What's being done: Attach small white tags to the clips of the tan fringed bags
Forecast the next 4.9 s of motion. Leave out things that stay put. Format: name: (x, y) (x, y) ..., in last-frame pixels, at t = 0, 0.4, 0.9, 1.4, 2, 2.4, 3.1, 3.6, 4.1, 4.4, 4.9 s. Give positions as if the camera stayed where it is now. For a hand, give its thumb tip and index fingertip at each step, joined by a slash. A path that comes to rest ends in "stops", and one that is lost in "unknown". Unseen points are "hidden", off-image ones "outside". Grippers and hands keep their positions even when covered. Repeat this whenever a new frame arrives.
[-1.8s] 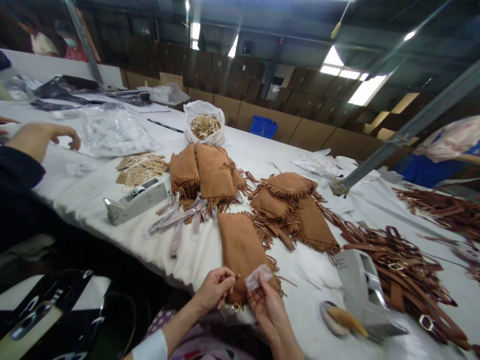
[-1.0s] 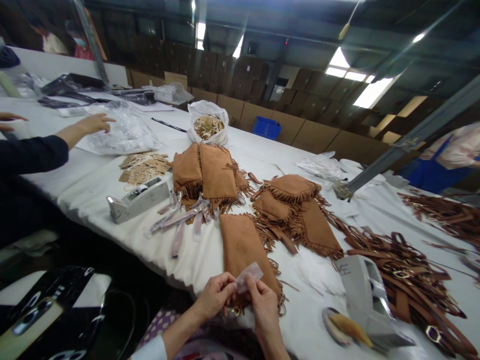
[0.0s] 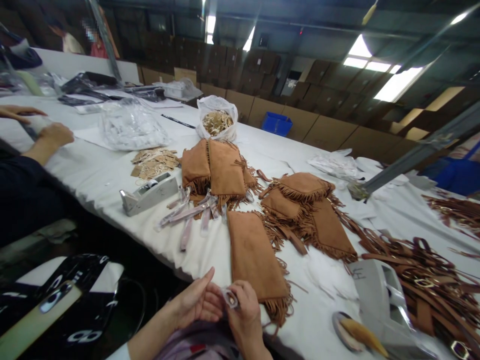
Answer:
small white paper tag: (229, 297) (231, 319) (221, 319) (222, 312) (231, 303) (223, 306) (230, 294) (217, 288) (216, 291) (217, 289) (211, 286)
left hand: (214, 268)/(221, 293) (227, 303)/(221, 297) (227, 319)/(223, 316) (221, 317)/(224, 314) (230, 288)/(232, 294) (226, 290)/(231, 279) (228, 282)/(239, 271) (215, 274)/(215, 279) (217, 296)/(215, 294) (210, 287)/(208, 297) (214, 296)/(214, 281)
right hand: (230, 294)/(227, 294) (233, 313)/(228, 290) (243, 316)/(232, 289) (241, 311)/(229, 292) (245, 310)/(237, 284) (247, 309)/(245, 276) (235, 291)/(229, 288) (229, 287)/(228, 289) (228, 291)/(225, 289) (227, 293)/(222, 279) (222, 287)/(223, 291)

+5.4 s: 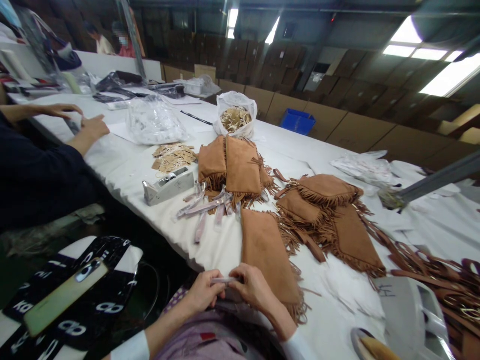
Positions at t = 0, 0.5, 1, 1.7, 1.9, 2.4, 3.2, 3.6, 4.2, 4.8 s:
small white paper tag: (223, 281) (224, 285) (226, 291) (225, 295) (223, 294) (219, 293) (219, 295) (222, 296) (229, 289) (227, 288)
left hand: (224, 284)/(223, 287) (221, 279)/(223, 282) (228, 295)/(225, 295) (223, 302)/(221, 302) (224, 299)/(219, 303) (218, 307)/(219, 304) (225, 281)/(222, 301) (230, 285)/(226, 297) (232, 284)/(229, 298) (226, 289)/(228, 299)
right hand: (233, 282)/(229, 282) (236, 287)/(226, 287) (238, 289)/(228, 290) (230, 293)/(224, 296) (230, 295)/(225, 294) (228, 291)/(226, 294) (227, 294)/(226, 294) (228, 291)/(228, 291) (238, 293)/(228, 271) (230, 287)/(228, 292)

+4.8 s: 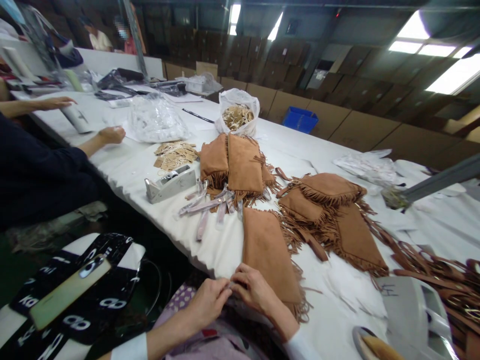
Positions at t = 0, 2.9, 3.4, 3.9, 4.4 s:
right hand: (232, 284)/(230, 289) (352, 352)/(349, 356) (238, 289)/(233, 295) (232, 285)/(227, 290) (232, 282)/(236, 274)

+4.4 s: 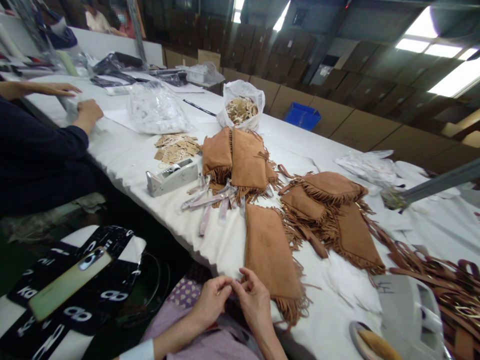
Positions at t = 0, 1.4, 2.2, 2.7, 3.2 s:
small white paper tag: (231, 286) (234, 287) (229, 287) (233, 290) (237, 294)
left hand: (234, 286)/(237, 285) (235, 276)/(227, 286) (230, 284)/(227, 281) (236, 283)/(235, 282) (239, 294)/(238, 290)
right hand: (236, 278)/(239, 269) (239, 289)/(239, 276) (236, 282)/(233, 288) (236, 279)/(236, 287) (240, 276)/(238, 252)

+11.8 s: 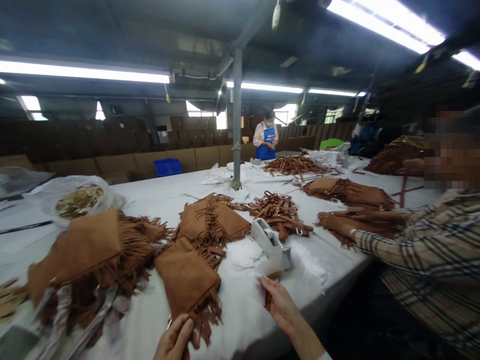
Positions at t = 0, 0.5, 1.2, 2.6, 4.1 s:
small white paper tag: (261, 284) (217, 309) (213, 321) (211, 345) (212, 338)
left hand: (195, 315)/(195, 327) (198, 345)/(204, 341) (207, 340)/(210, 346) (197, 345)/(203, 346) (202, 354)/outside
right hand: (259, 277)/(259, 279) (216, 314)/(214, 317) outside (219, 317)/(216, 337) (215, 329)/(210, 348)

